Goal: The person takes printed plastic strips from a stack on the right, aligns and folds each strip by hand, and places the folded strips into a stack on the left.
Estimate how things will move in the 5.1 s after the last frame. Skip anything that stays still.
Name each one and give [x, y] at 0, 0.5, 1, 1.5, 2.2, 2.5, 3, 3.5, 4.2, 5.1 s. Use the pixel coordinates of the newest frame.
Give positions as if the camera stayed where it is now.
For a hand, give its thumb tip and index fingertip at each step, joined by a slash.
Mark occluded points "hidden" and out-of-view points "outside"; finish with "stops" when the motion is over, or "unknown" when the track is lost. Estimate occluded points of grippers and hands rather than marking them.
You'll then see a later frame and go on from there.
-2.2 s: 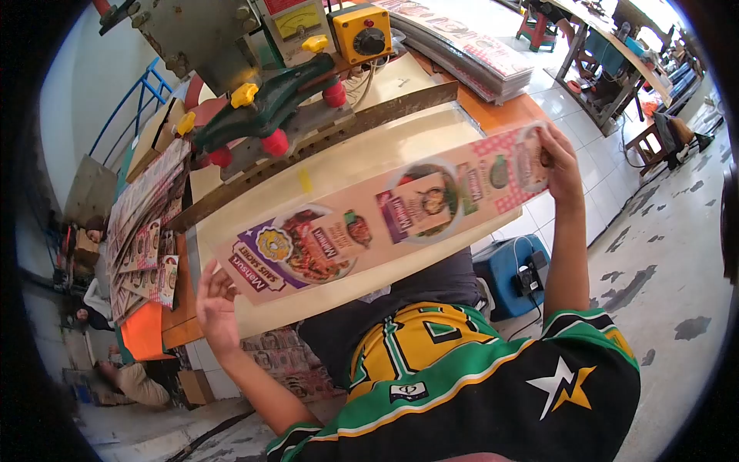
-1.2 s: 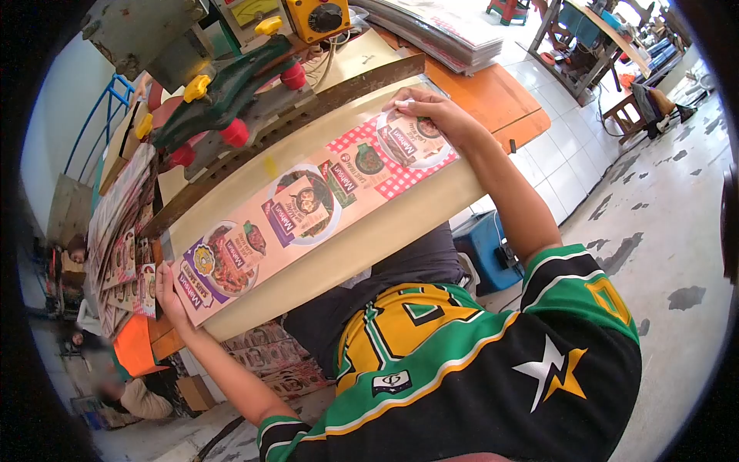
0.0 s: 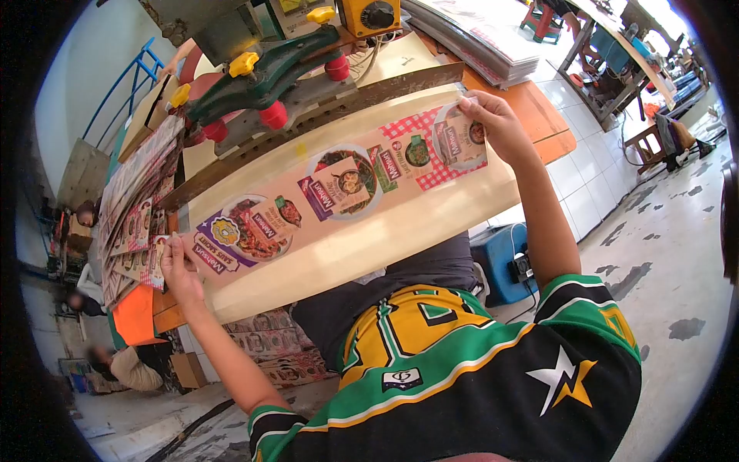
pink printed plastic strip: [329, 189] [330, 188] [331, 180] [326, 169] [322, 158] stops
left hand: [173, 241]/[180, 240] [166, 256]/[171, 248] [201, 255]/[197, 242] [207, 227]/[205, 215] [206, 215]/[207, 204] [207, 211]/[206, 203] stops
right hand: [461, 102]/[453, 111] [490, 92]/[476, 101] [478, 131]/[470, 126] [457, 118]/[454, 109] [450, 110]/[447, 103] stops

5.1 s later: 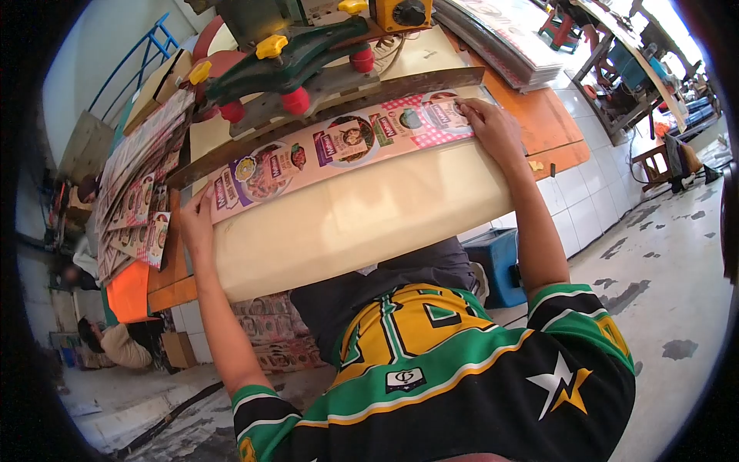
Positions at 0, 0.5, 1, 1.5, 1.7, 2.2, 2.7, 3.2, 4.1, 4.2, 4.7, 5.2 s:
left hand: [208, 188]/[208, 182] [208, 189]/[208, 182] [209, 189]/[208, 183] [208, 189]/[208, 184] [208, 189]/[208, 184] [209, 189]/[208, 183] [209, 220]/[209, 211] stops
right hand: [464, 107]/[463, 103] [465, 106]/[463, 103] [465, 106]/[463, 102] [463, 106]/[462, 102] [463, 106]/[462, 101] [465, 105]/[463, 103] [473, 122]/[468, 115] stops

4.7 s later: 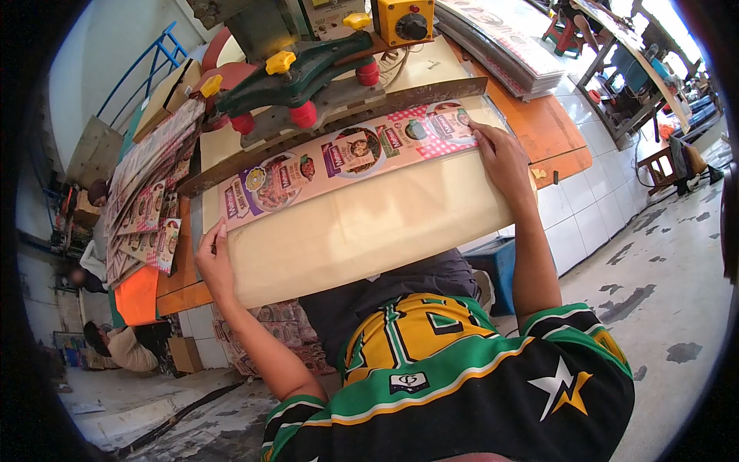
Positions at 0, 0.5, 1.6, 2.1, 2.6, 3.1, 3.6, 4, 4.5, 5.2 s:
left hand: [221, 228]/[221, 218] [221, 227]/[221, 218] [222, 227]/[221, 218] [221, 227]/[220, 217] [220, 227]/[219, 217] [221, 227]/[219, 218] [220, 202]/[222, 188] stops

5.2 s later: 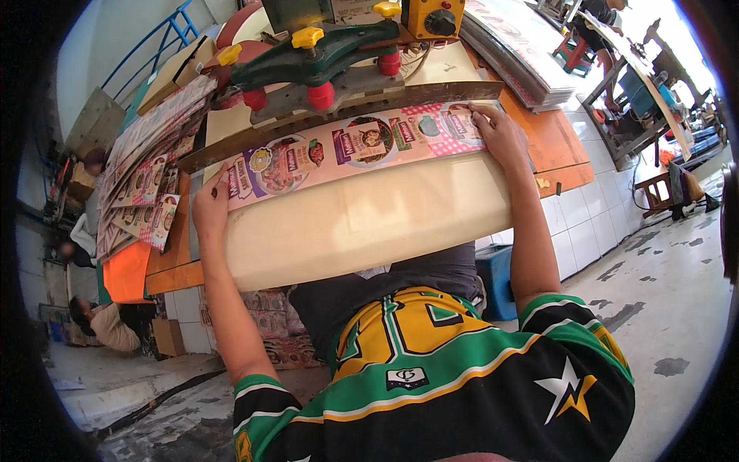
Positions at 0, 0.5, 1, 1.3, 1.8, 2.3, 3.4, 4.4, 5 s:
pink printed plastic strip: [346, 147] [347, 147] [346, 147] [347, 147] [347, 148] [348, 151] [350, 162] stops
left hand: [223, 176]/[224, 165] [224, 176]/[224, 166] [223, 177]/[224, 165] [222, 178]/[225, 164] [222, 179]/[213, 172] [221, 178]/[215, 177] [194, 187]/[203, 184] [185, 182]/[197, 188] [185, 185]/[192, 176]
right hand: [476, 115]/[475, 110] [477, 115]/[476, 110] [477, 115]/[474, 110] [478, 115]/[475, 108] [479, 115]/[477, 106] [483, 115]/[480, 101] [510, 101]/[503, 115] [520, 99]/[504, 116] [517, 99]/[499, 112]

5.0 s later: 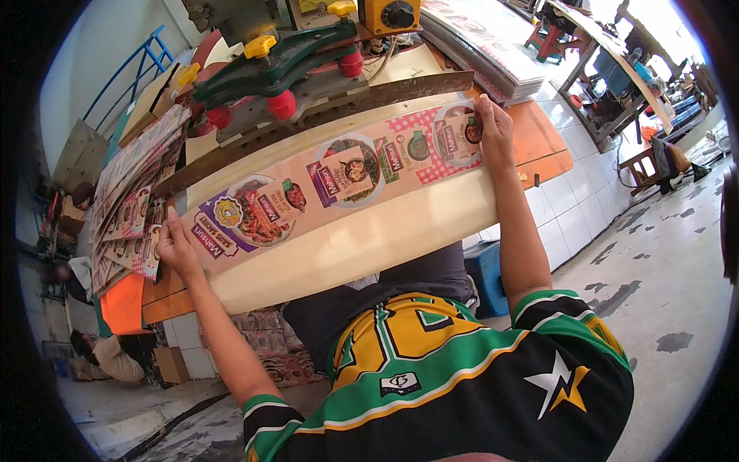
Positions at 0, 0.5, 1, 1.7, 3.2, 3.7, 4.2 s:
left hand: [170, 216]/[175, 206] [168, 216]/[175, 207] [170, 216]/[180, 211] [171, 216]/[178, 209] [172, 215]/[186, 223] [189, 206]/[185, 201] [189, 206]/[192, 206]
right hand: [484, 97]/[467, 112] [481, 98]/[469, 111] [478, 98]/[468, 112] [476, 100]/[466, 109] [469, 103]/[471, 96] [458, 114]/[456, 105] [458, 110]/[459, 112]

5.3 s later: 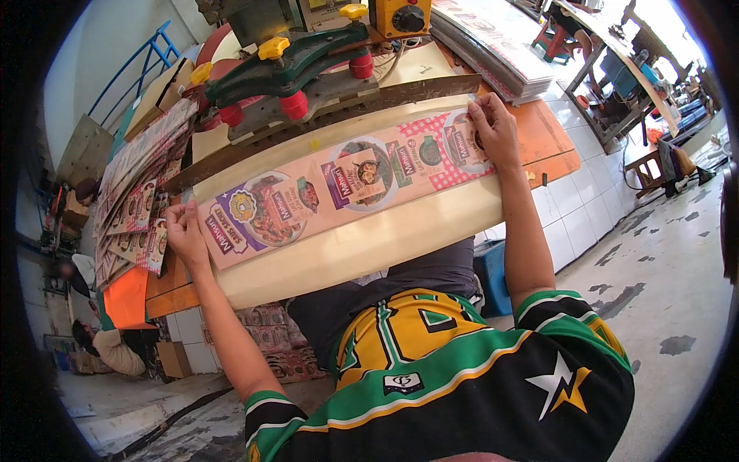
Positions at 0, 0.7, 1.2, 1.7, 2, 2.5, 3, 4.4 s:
pink printed plastic strip: [338, 184] [339, 186] [339, 187] [338, 187] [338, 187] [346, 207] [335, 285] [365, 296]
left hand: [189, 201]/[188, 209] [185, 203]/[186, 208] [182, 205]/[179, 206] [182, 206]/[179, 208] [183, 206]/[180, 207] [170, 254]/[170, 248] [249, 283]/[249, 277] [354, 259]/[361, 241]
right hand: [472, 104]/[475, 109] [474, 101]/[474, 104] [485, 97]/[475, 107] [491, 96]/[477, 108] [490, 97]/[477, 106] [469, 110]/[465, 107] [379, 220]/[392, 199] [379, 272]/[369, 253]

